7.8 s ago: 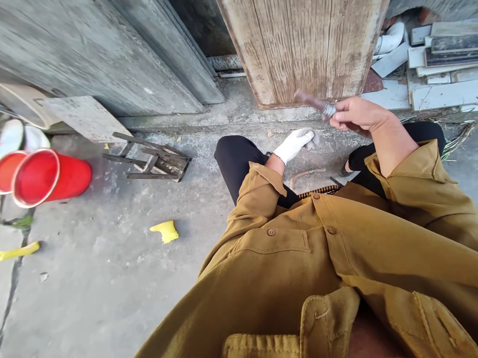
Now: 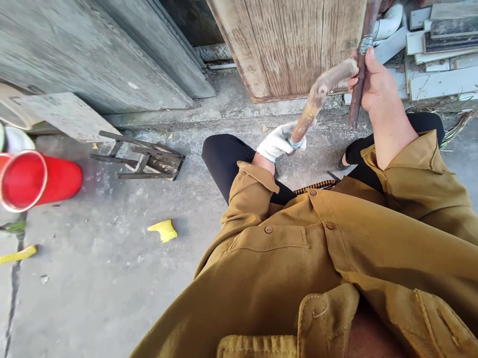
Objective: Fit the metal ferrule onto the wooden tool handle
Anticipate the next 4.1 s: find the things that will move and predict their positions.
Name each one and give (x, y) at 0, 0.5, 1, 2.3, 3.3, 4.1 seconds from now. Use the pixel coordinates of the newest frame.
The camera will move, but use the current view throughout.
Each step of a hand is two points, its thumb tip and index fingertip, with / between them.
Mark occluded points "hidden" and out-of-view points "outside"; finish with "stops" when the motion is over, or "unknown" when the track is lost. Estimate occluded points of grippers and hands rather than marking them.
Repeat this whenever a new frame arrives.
rusty metal rod with wire wrap: (364, 48) (336, 76) (306, 106) (329, 141) (323, 111) (315, 127)
curved wooden tool handle with ferrule: hidden hidden hidden (300, 156) (298, 155) (297, 170)

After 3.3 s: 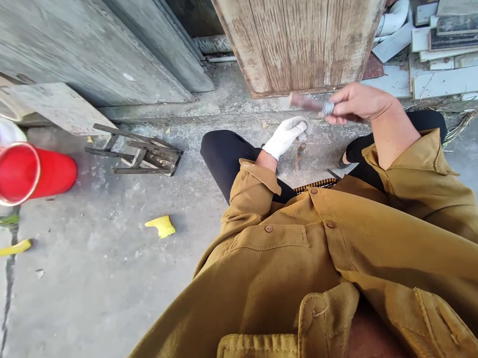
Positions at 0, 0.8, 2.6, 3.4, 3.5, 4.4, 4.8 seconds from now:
rusty metal rod with wire wrap: (327, 108) (317, 125) (321, 136) (321, 123) (321, 113) (319, 110) (326, 94)
curved wooden tool handle with ferrule: (299, 153) (298, 167) (307, 156) (303, 156) (303, 156) (303, 163) (303, 166)
right hand: (325, 120)/(330, 125) (317, 133)/(325, 137) (322, 139)/(333, 138) (319, 132)/(330, 132) (318, 122)/(329, 125) (319, 121)/(327, 124) (326, 101)/(332, 109)

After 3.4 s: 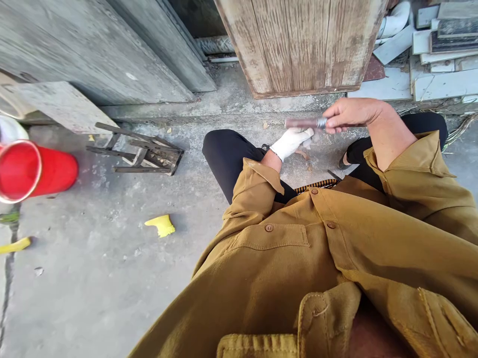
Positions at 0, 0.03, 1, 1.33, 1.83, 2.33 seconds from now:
rusty metal rod with wire wrap: (322, 123) (323, 113) (320, 111) (327, 95) (315, 132) (324, 122)
curved wooden tool handle with ferrule: (304, 156) (304, 156) (304, 164) (304, 166) (304, 156) (297, 159)
right hand: (320, 132)/(331, 133) (319, 123)/(330, 125) (320, 121)/(328, 125) (327, 102)/(333, 110) (316, 140)/(326, 140) (328, 127)/(336, 130)

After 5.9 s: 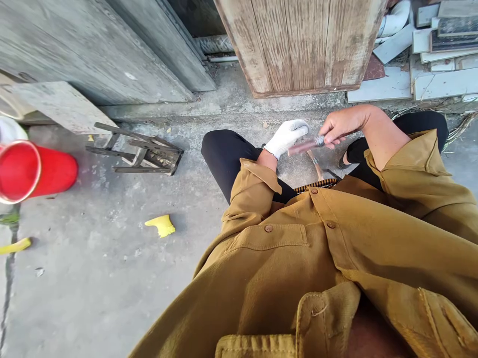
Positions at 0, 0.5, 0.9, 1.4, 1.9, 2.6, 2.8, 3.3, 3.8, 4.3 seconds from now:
rusty metal rod with wire wrap: (320, 141) (323, 100) (314, 136) (321, 124) (322, 122) (325, 130) (323, 148) (328, 100) (318, 129) (326, 102)
left hand: (310, 128)/(307, 133) (315, 133)/(310, 139) (313, 130)/(306, 136) (318, 135)/(311, 142) unknown
right hand: (319, 139)/(322, 136) (322, 110)/(331, 115) (317, 141)/(327, 142) (321, 131)/(333, 131) (321, 129)/(330, 132) (328, 136)/(335, 134) (328, 152)/(337, 147) (329, 109)/(333, 114) (320, 134)/(327, 136) (328, 110)/(333, 114)

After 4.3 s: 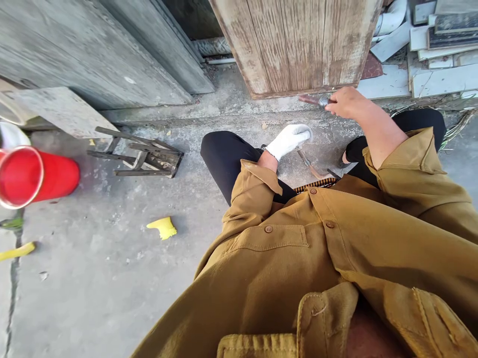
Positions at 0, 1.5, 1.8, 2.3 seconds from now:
rusty metal rod with wire wrap: (323, 101) (315, 110) (323, 98) (314, 127)
left hand: (309, 135)/(309, 139) (310, 126)/(306, 132) (323, 137)/(313, 144) (307, 130)/(299, 134)
right hand: (325, 109)/(330, 113) (315, 118)/(323, 123) (323, 110)/(329, 113) (312, 135)/(322, 136)

